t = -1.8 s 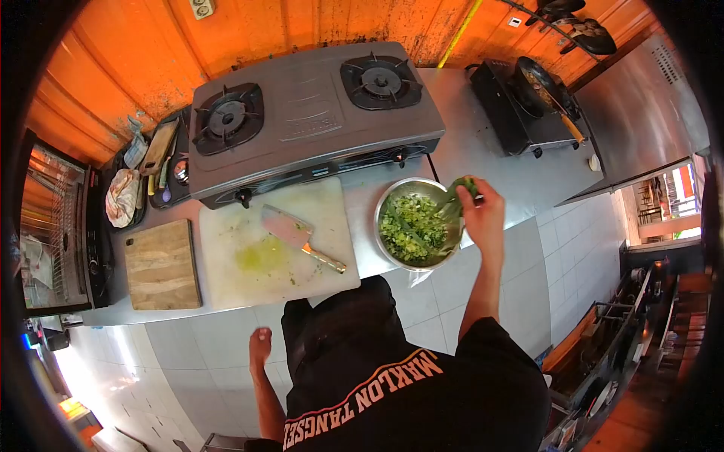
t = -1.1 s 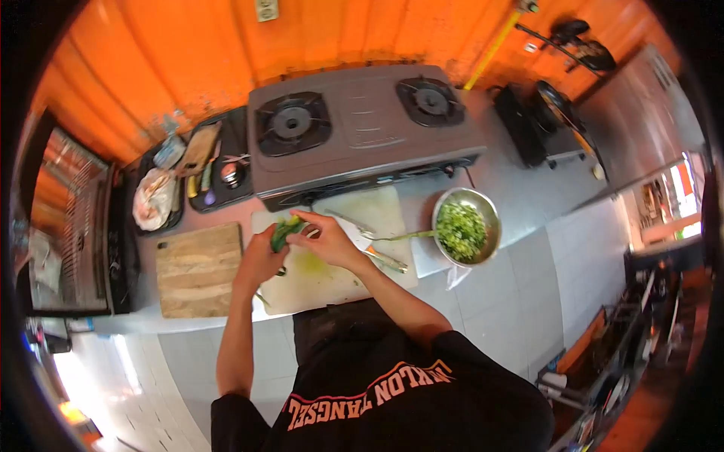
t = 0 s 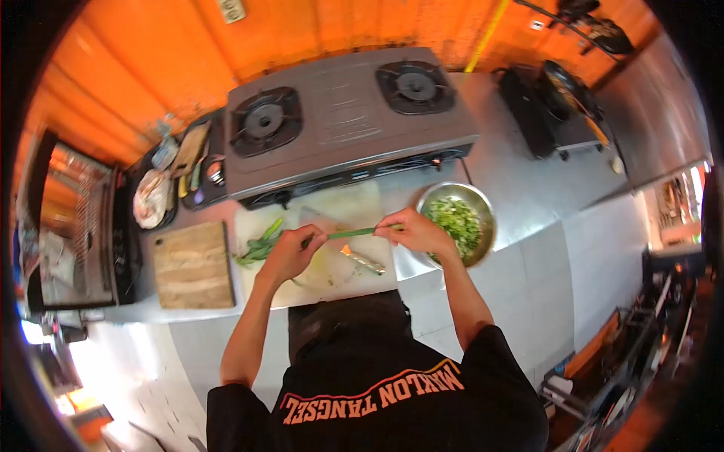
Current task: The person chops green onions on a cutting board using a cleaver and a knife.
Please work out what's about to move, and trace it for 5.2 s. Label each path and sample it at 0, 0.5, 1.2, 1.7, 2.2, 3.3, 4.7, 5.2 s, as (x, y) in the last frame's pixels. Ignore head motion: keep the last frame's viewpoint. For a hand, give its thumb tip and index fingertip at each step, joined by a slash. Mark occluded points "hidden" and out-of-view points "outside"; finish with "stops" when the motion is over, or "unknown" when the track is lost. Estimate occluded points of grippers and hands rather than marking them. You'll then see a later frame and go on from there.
bunch of green onions: (259, 246) (259, 246) (259, 246) (259, 246) (263, 245) (267, 252) (273, 251) (273, 251)
steel cleaver: (337, 238) (337, 238) (337, 238) (337, 238) (337, 238) (332, 235) (448, 244) (443, 229)
left hand: (323, 239)/(322, 239) (264, 288)/(254, 274) (317, 270)/(320, 265) (260, 256)/(261, 257) (243, 243)/(246, 232) (285, 257)/(281, 245) (458, 261)/(452, 263) (455, 244)/(452, 245)
right hand: (378, 237)/(377, 235) (420, 203)/(421, 204) (421, 226)/(422, 230) (284, 273)/(287, 269) (276, 237)/(273, 231) (345, 258)/(349, 248) (468, 229)/(464, 215) (470, 244)/(472, 228)

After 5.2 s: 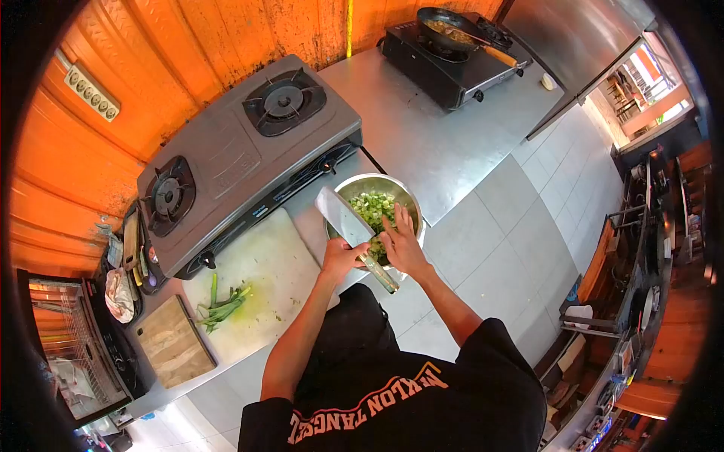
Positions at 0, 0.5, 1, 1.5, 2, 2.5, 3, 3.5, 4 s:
bunch of green onions: (224, 308) (224, 308) (224, 308) (222, 306) (164, 330) (194, 320) (216, 309) (209, 313) (214, 310)
steel cleaver: (353, 232) (356, 236) (323, 249) (270, 294) (275, 299) (271, 297) (275, 297) (263, 290) (263, 289)
left hand: (367, 245)/(367, 245) (369, 249)/(366, 254) (318, 284)/(324, 285) (218, 298)/(215, 292) (144, 312)/(140, 302) (180, 318)/(176, 308) (198, 327)/(193, 318) (174, 343)/(175, 342) (224, 305)/(214, 291)
right hand: (383, 238)/(380, 220) (396, 230)/(394, 222) (330, 286)/(334, 282) (282, 334)/(289, 333) (279, 334)/(286, 335) (277, 333)/(282, 332) (280, 332)/(286, 331) (269, 321)/(277, 322) (267, 322)/(275, 324)

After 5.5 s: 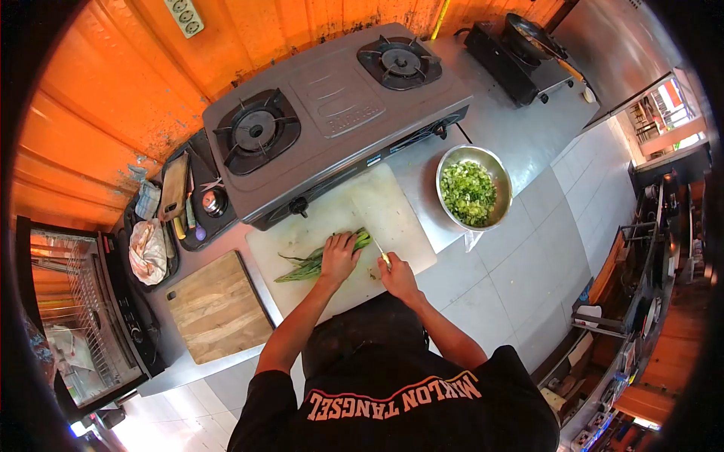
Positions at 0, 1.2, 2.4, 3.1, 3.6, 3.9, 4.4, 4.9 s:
steel cleaver: (372, 235) (383, 229) (369, 228) (368, 228) (368, 228) (372, 231) (364, 235) (352, 242)
left hand: (360, 251)/(356, 236) (343, 261)/(341, 259) (341, 252)/(336, 239) (347, 244)/(347, 239) (350, 242)/(349, 240) (345, 241)/(343, 239) (349, 252)/(346, 235) (351, 262)/(345, 241)
right hand: (381, 260)/(385, 262) (388, 260)/(390, 263) (378, 260)/(380, 262) (377, 260)/(380, 264) (378, 261)/(381, 265) (380, 262)/(384, 266) (378, 263)/(383, 266) (370, 271)/(376, 272)

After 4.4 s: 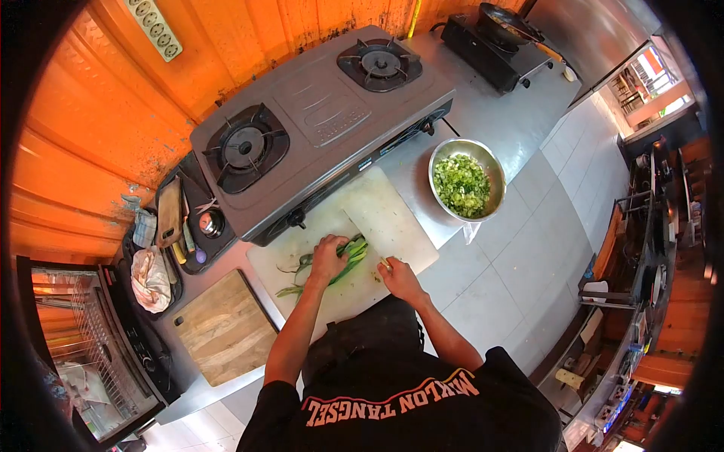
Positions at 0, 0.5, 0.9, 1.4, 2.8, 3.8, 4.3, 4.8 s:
steel cleaver: (364, 240) (353, 248) (375, 235) (378, 223) (380, 230) (377, 227) (373, 233) (372, 234)
left hand: (351, 258)/(346, 242) (354, 268)/(345, 247) (367, 253)/(363, 238) (362, 247)/(354, 240) (316, 281)/(313, 260) (339, 281)/(332, 277) (353, 250)/(348, 244) (369, 257)/(363, 243)
right hand: (381, 266)/(386, 268) (374, 275)/(380, 275) (386, 265)/(391, 266) (396, 251)/(398, 254) (399, 256)/(402, 259) (395, 255)/(396, 256) (392, 260)/(395, 263) (390, 260)/(393, 262)

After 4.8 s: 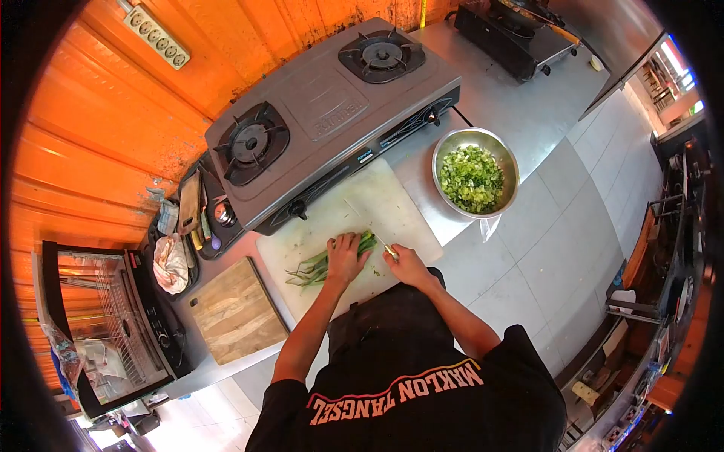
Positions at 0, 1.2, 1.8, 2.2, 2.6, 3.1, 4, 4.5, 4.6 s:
steel cleaver: (369, 227) (369, 216) (370, 215) (369, 212) (367, 211) (368, 220) (361, 215) (365, 221) (364, 221)
left hand: (365, 250)/(360, 235) (375, 246)/(373, 243) (371, 243)/(372, 236) stops
right hand: (385, 254)/(390, 256) (388, 242)/(393, 243) (386, 241)/(393, 242) (385, 239)/(393, 242) (384, 237)/(390, 237) (387, 253)/(388, 242) (379, 242)/(381, 230) (382, 253)/(383, 239) (384, 256)/(385, 242)

